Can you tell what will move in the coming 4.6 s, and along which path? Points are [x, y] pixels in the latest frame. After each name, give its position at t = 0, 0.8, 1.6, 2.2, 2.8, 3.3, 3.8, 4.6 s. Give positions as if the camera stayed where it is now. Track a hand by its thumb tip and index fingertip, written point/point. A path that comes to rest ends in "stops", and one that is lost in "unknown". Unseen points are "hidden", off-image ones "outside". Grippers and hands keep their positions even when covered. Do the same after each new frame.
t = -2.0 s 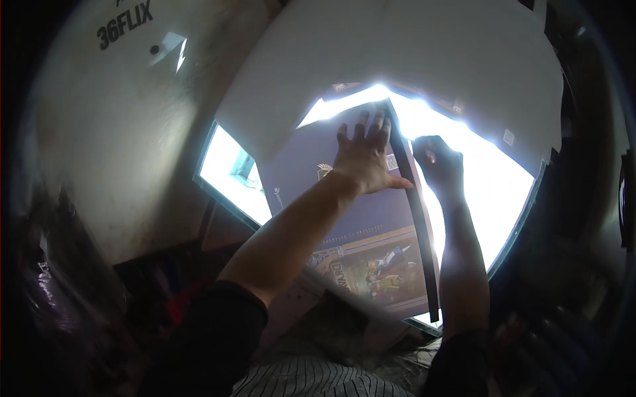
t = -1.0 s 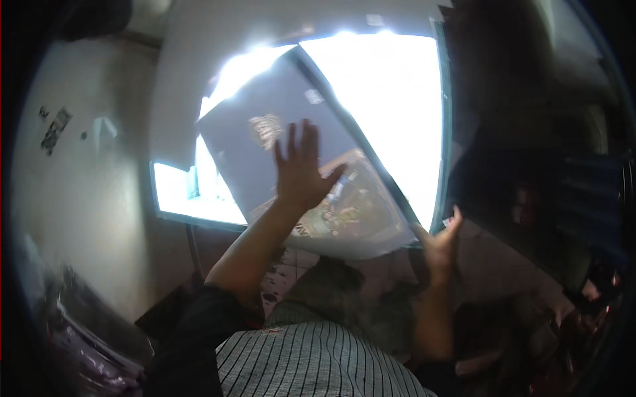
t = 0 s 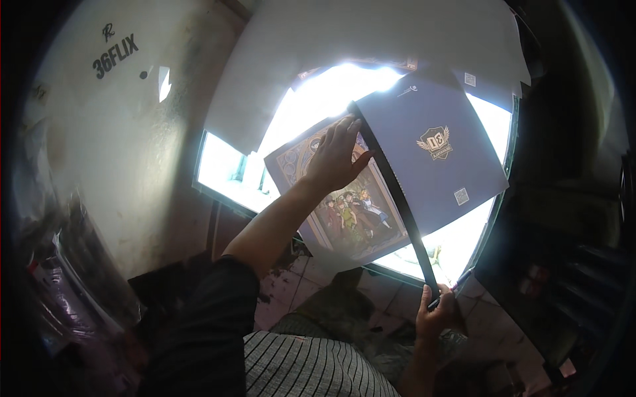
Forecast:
long metal ruler: [399, 197] [395, 194] [397, 193] [395, 197] [396, 201] [392, 199] [398, 197] [395, 184]
green pen with silver band: [447, 295] [448, 289] [448, 289] [450, 282] [449, 284] [450, 280] [452, 278] [381, 109]
left hand: [370, 152]/[359, 120] [369, 150]/[357, 117] [369, 151]/[357, 118] [378, 160]/[358, 113] [378, 163]/[355, 116] unknown
right hand: [428, 284]/[439, 283] [423, 284]/[434, 282] [424, 284]/[434, 282] [428, 291]/[434, 280] [432, 294]/[436, 281] [434, 296]/[436, 281] [434, 298]/[437, 280] [375, 107]/[375, 100]

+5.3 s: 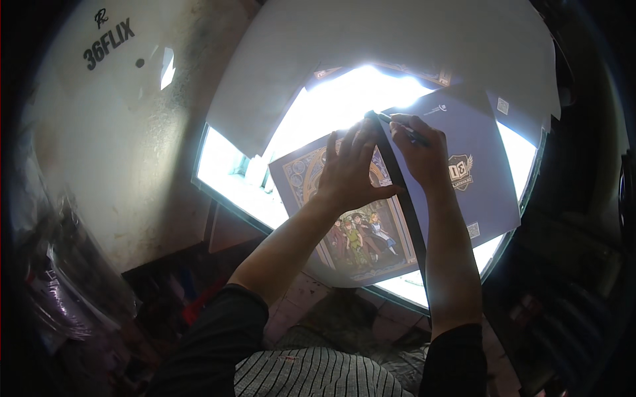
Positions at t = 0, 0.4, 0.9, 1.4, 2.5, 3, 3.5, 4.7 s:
long metal ruler: [408, 206] [408, 207] [408, 207] [411, 226] [406, 229] [406, 227] stops
green pen with silver band: [402, 128] [403, 127] [406, 128] [435, 223] [440, 319] stops
right hand: [395, 125]/[394, 117] [397, 123]/[394, 115] [399, 125]/[396, 117] [427, 219]/[428, 210] [429, 327]/[435, 315] [428, 325]/[432, 313] stops

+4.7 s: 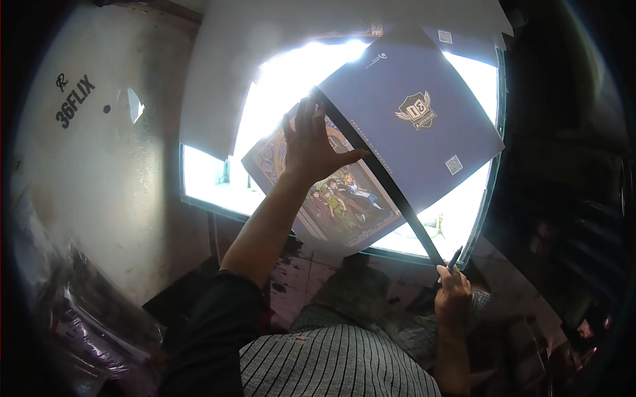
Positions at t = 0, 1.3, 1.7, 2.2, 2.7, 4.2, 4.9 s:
navy printed cover sheet with white back: [376, 149] [376, 149] [376, 149] [376, 149] [376, 149] [370, 148] outside
long metal ruler: [384, 179] [386, 180] [386, 179] [380, 168] [380, 168] [389, 170] [497, 103]
green pen with silver band: [450, 265] [452, 263] [468, 220] [349, 84] [349, 85] [475, 241] [515, 248]
left hand: [362, 152]/[321, 98] [364, 151]/[322, 95] [366, 160]/[320, 99] [369, 161]/[324, 95] [368, 161]/[323, 94] [321, 228]/[318, 229] [276, 17]/[254, 17]
right hand: [445, 276]/[441, 265] [445, 276]/[442, 264] [469, 223]/[469, 215] [335, 85]/[340, 80] [336, 83]/[340, 80] [449, 260]/[460, 246] [497, 265]/[503, 250]

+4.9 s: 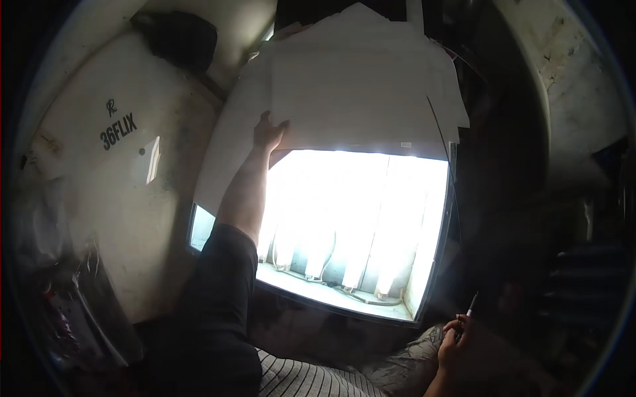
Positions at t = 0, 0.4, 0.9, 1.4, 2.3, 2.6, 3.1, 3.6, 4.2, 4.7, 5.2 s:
navy printed cover sheet with white back: [234, 164] [239, 167] [244, 194] [279, 218] [232, 211] [226, 215] [306, 230] [309, 233] [301, 237] stops
long metal ruler: [453, 194] [458, 192] [424, 208] [414, 213] [349, 79] [383, 108] [386, 222] [358, 218] [347, 209] stops
green pen with silver band: [469, 313] [468, 320] [460, 318] [455, 304] [367, 141] [418, 191] [437, 325] [420, 295] [412, 279] stops
left hand: [286, 117]/[269, 112] [261, 212]/[242, 197] [278, 238]/[258, 216] [265, 269]/[247, 259] [182, 240]/[180, 239] [176, 257]/[175, 255] [274, 305]/[255, 290] [332, 198]/[318, 173] [313, 171]/[298, 149] stops
right hand: [452, 329]/[457, 315] [454, 329]/[455, 319] [444, 333]/[453, 318] [437, 320]/[443, 303] [358, 141]/[366, 128] [403, 210]/[407, 192] [405, 336]/[414, 329] [391, 313]/[399, 306] [391, 293]/[392, 283] [394, 291]/[398, 280] [396, 291]/[394, 282]

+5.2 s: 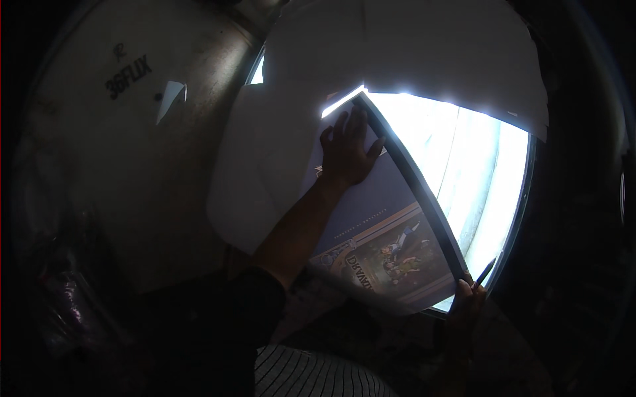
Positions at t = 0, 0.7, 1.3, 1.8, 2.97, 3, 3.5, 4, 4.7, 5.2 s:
long metal ruler: [421, 189] [425, 193] [428, 210] [425, 211] [426, 211] [426, 211] [428, 208] [416, 186] [415, 177] [417, 196]
green pen with silver band: [481, 277] [482, 282] [493, 292] [489, 289] [488, 286] [488, 286] [491, 286] [432, 119] [381, 94] [455, 208]
left hand: [380, 139]/[361, 109] [386, 142]/[368, 111] [378, 133]/[361, 101] [378, 136]/[357, 100] [378, 135]/[356, 101] [378, 135]/[356, 101] [391, 150]/[363, 100] [400, 162]/[361, 107] [403, 163]/[363, 106] [397, 158]/[357, 103]
right hand: [461, 290]/[461, 279] [461, 290]/[463, 283] [462, 299]/[475, 290] [458, 299]/[473, 287] [458, 299]/[473, 285] [458, 299]/[473, 285] [464, 302]/[478, 284] [427, 115]/[428, 104] [375, 93]/[375, 88] [446, 204]/[443, 198]

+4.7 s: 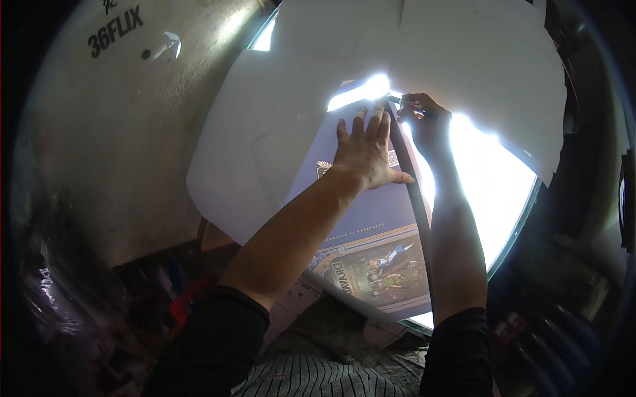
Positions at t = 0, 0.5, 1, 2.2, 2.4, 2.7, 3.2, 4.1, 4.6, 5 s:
navy printed cover sheet with white back: [353, 223] [353, 223] [353, 223] [417, 223] [416, 222] stops
long metal ruler: [417, 198] [413, 214] [410, 219] [446, 242] [420, 240] [417, 246] [415, 240] [414, 237] [412, 248] [402, 240]
green pen with silver band: [407, 104] [448, 241] [457, 334] [465, 339] [447, 336] [444, 333] [438, 327] [432, 324] [425, 320] [423, 319]
left hand: [410, 181]/[384, 110] [404, 173]/[377, 103] [401, 165]/[377, 97] [394, 240]/[400, 198] [393, 224]/[403, 183] [404, 210]/[405, 165] [400, 188]/[397, 148] [402, 185]/[397, 147] [405, 197]/[400, 144] unknown
right hand: [402, 102]/[403, 96] [441, 236]/[440, 227] [448, 327]/[457, 319] [453, 330]/[459, 336] [431, 327]/[441, 333] [425, 327]/[434, 333] [417, 327]/[428, 328] [410, 326]/[423, 319] [404, 328]/[418, 320] [403, 328]/[417, 319]

